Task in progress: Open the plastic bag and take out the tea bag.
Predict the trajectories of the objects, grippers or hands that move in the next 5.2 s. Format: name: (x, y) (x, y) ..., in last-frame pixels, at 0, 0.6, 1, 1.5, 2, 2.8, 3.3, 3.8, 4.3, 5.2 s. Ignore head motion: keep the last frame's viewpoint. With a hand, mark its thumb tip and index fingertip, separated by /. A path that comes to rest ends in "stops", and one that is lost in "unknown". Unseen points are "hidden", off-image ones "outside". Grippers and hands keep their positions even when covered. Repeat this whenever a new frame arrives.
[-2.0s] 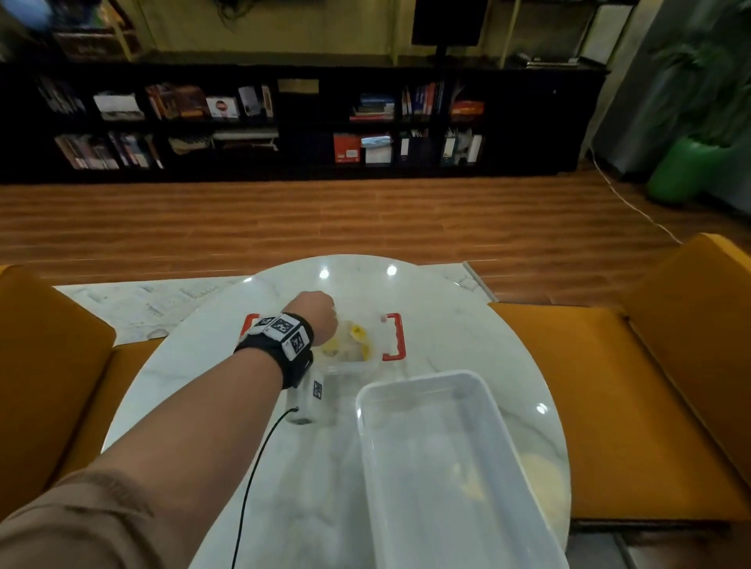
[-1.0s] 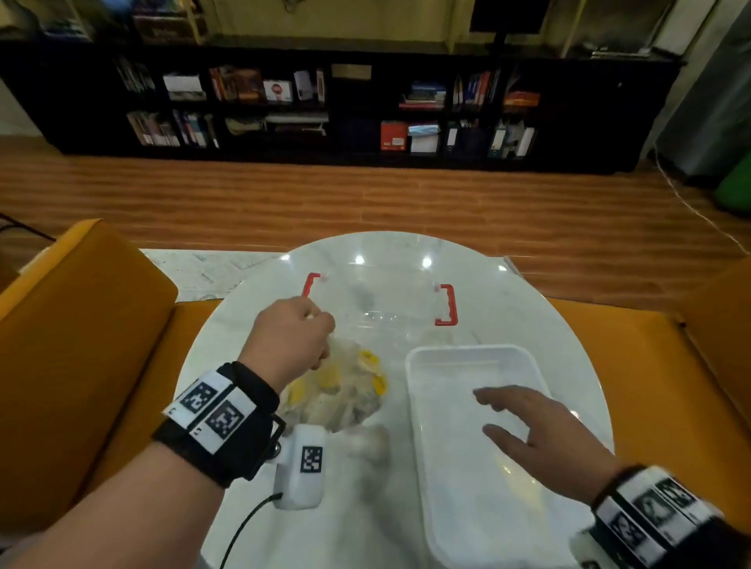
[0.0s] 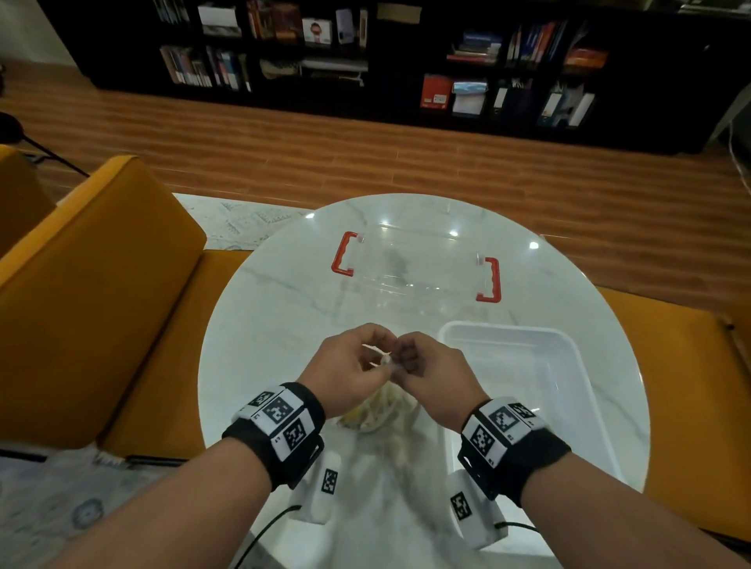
clear plastic bag of tea bags: (378, 405) (374, 404) (379, 407) (382, 410) (381, 412) (394, 401) (377, 394) (381, 372) (386, 377) (386, 397)
left hand: (392, 367)/(401, 349) (386, 363)/(395, 346) (378, 371)/(383, 371) (388, 372)/(393, 374) (385, 384)/(389, 379) (386, 382)/(380, 382) (379, 359)/(360, 369) (356, 349)/(351, 352) (395, 300)/(389, 316) (367, 326)/(360, 351)
right hand: (388, 369)/(388, 353) (406, 369)/(401, 371) (384, 377)/(401, 380) (397, 382)/(400, 386) (402, 391)/(405, 388) (409, 347)/(410, 340) (380, 359)/(381, 357) (400, 310)/(398, 317) (416, 308)/(390, 309) (439, 305)/(430, 312)

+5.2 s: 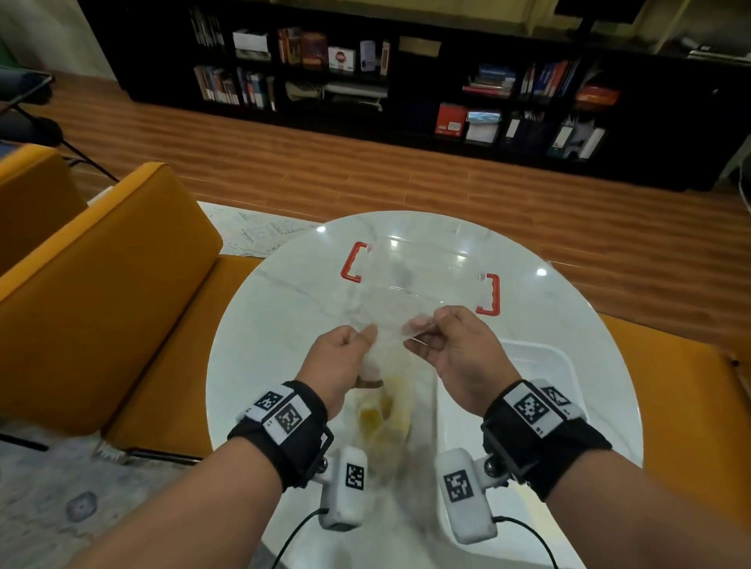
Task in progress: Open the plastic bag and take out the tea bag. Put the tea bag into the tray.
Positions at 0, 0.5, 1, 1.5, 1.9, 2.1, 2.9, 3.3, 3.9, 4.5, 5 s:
clear plastic bag of tea bags: (385, 393) (393, 397) (388, 395) (379, 397) (371, 375) (372, 382) (354, 373) (346, 365) (346, 373) (354, 392) (346, 387)
left hand: (371, 327)/(363, 349) (353, 350)/(354, 341) (341, 342)/(337, 343) (339, 362)/(348, 375) (335, 338)/(347, 344) (363, 332)/(363, 349) (307, 358)/(308, 353) (298, 364)/(302, 352) (313, 378)/(311, 335) (334, 386)/(341, 368) (354, 363)/(337, 361)
right hand: (439, 310)/(430, 315) (430, 369)/(424, 359) (440, 346)/(444, 350) (417, 366)/(410, 374) (383, 359)/(376, 368) (355, 370)/(381, 360) (379, 365)/(374, 369) (383, 346)/(375, 347) (386, 373)/(367, 341) (387, 389)/(359, 339) (366, 355)/(362, 316)

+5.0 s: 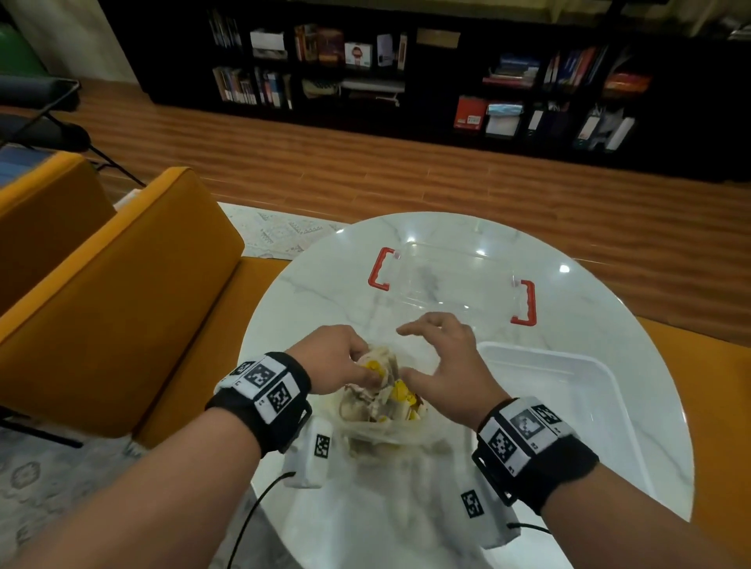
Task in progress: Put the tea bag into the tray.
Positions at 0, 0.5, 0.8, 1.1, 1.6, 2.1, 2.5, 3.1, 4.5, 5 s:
clear plastic bag of tea bags: (383, 411) (353, 394) stops
bunch of tea bags: (375, 367) (382, 365) (391, 375) (393, 372) (394, 373) (404, 374) (413, 383) (434, 342) (463, 368) (467, 375)
tea bag with yellow tag: hidden hidden hidden hidden hidden hidden hidden (450, 335) (506, 367) (484, 369)
left hand: (386, 379)/(368, 376) (391, 352)/(397, 359) (398, 326)/(413, 364) (373, 321)/(403, 352) (369, 317)/(415, 347) (378, 319)/(422, 351) (389, 320)/(433, 367) (473, 344)/(448, 333) (479, 372)/(464, 383) (480, 380)/(470, 389)
right hand: (400, 372)/(394, 330) (385, 374)/(386, 351) (384, 382)/(382, 344) (391, 384)/(398, 376) (400, 357)/(399, 345) (415, 370)/(400, 352) (420, 349)/(415, 356) (459, 310)/(464, 326) (516, 373)/(517, 373) (494, 371)/(491, 371)

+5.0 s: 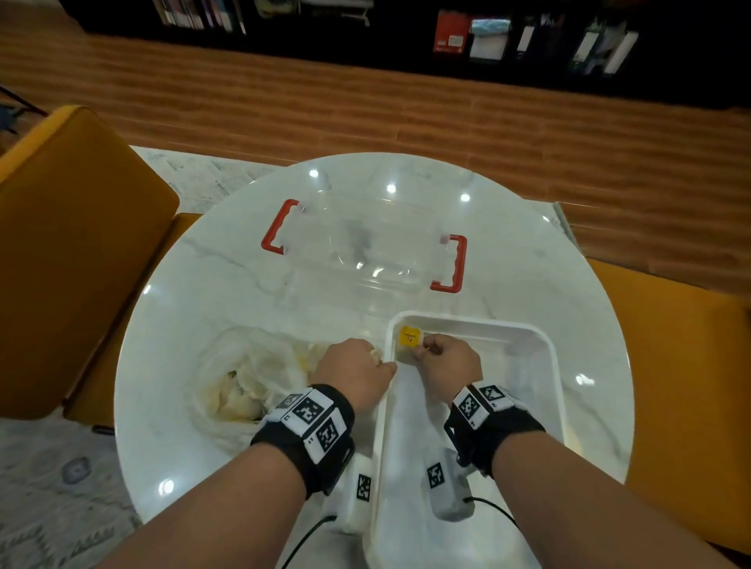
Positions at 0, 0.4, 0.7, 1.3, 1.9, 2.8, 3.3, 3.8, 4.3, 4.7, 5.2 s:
bunch of tea bags: (375, 354) (367, 346) (354, 364) (373, 372) (386, 356) (370, 361) (371, 362) (363, 362) (371, 364) (326, 336) (374, 343)
left hand: (392, 359)/(375, 372) (395, 339)/(363, 364) (317, 309)/(379, 339) (354, 317)/(410, 344) (414, 351)/(409, 364) (389, 361)/(371, 377) (389, 360)/(375, 377) (327, 311)/(394, 339) (338, 312)/(403, 341) (346, 327)/(353, 332) (416, 341)/(406, 340)
right hand: (417, 344)/(415, 344) (417, 341)/(429, 339) (394, 348)/(391, 345) (384, 374)/(386, 377) (403, 341)/(409, 322) (414, 350)/(414, 350) (413, 346)/(414, 347) (378, 355)/(370, 340) (391, 372)/(381, 360) (404, 344)/(401, 350) (404, 329)/(395, 333)

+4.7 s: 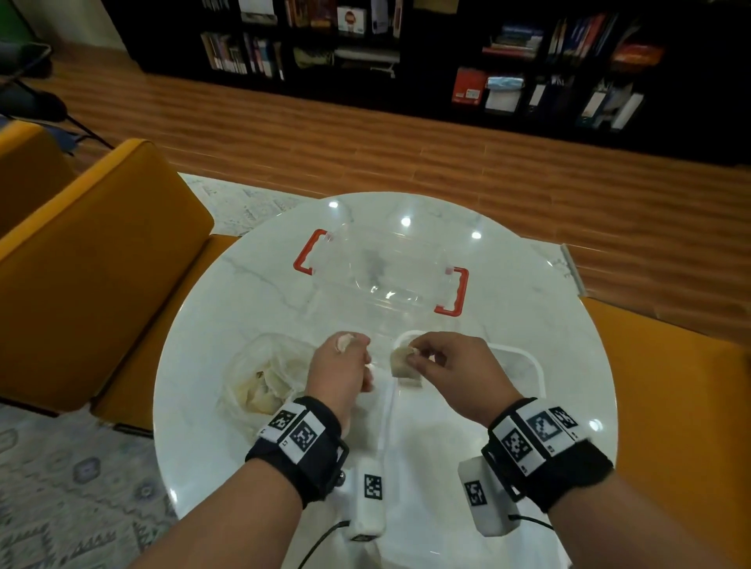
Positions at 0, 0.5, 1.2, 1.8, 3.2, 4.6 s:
bunch of tea bags: (345, 344) (385, 350) (377, 330) (379, 371) (371, 361) hidden
tea bag with yellow tag: (405, 363) (407, 357) (409, 336) (412, 378) hidden hidden
left hand: (362, 338)/(368, 343) (421, 351)/(412, 349) (407, 337)/(397, 341) (394, 367)/(383, 368) (350, 313)/(395, 348) (412, 350)/(408, 351)
right hand: (410, 354)/(407, 358) (411, 340)/(403, 343) (415, 342)/(412, 341) (415, 378)/(416, 380) (394, 354)/(396, 336) (416, 343)/(424, 331)

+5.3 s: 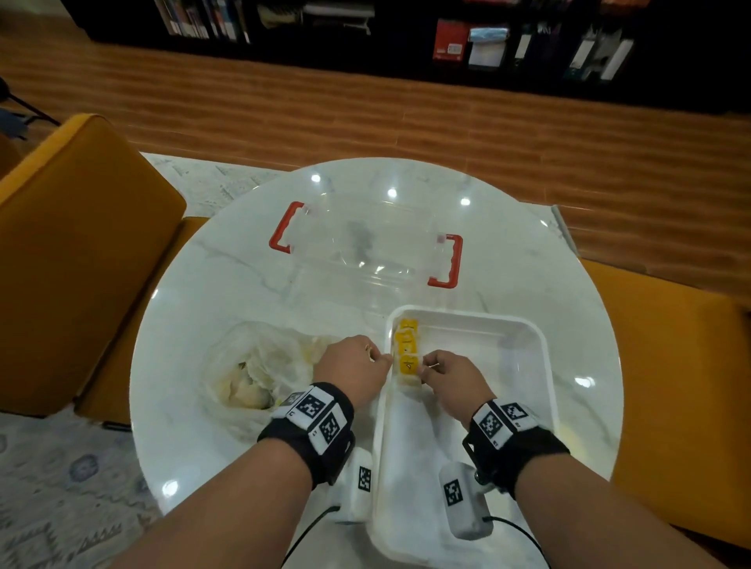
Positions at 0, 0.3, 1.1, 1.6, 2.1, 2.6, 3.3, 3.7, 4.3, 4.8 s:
tea bag with yellow tag: (408, 368) (402, 361) (403, 357) stops
tea bag with yellow tag: hidden hidden (381, 349) (401, 334) (410, 326) (414, 364) (404, 363) (405, 359) stops
left hand: (389, 349)/(380, 358) (388, 348)/(380, 356) (350, 291)/(411, 331) (417, 345)/(410, 350) (417, 330)/(415, 329) (386, 340)/(380, 341) (388, 354)/(377, 355) (389, 354)/(377, 355) (274, 317)/(276, 325) (270, 403)/(268, 417)
right hand: (415, 366)/(418, 369) (414, 357)/(413, 360) (387, 345)/(387, 333) (408, 328)/(412, 334) (412, 321)/(407, 335) (422, 356)/(423, 364) (406, 371)/(422, 366) (404, 364)/(417, 360) (304, 359)/(297, 356) (329, 373)/(307, 326)

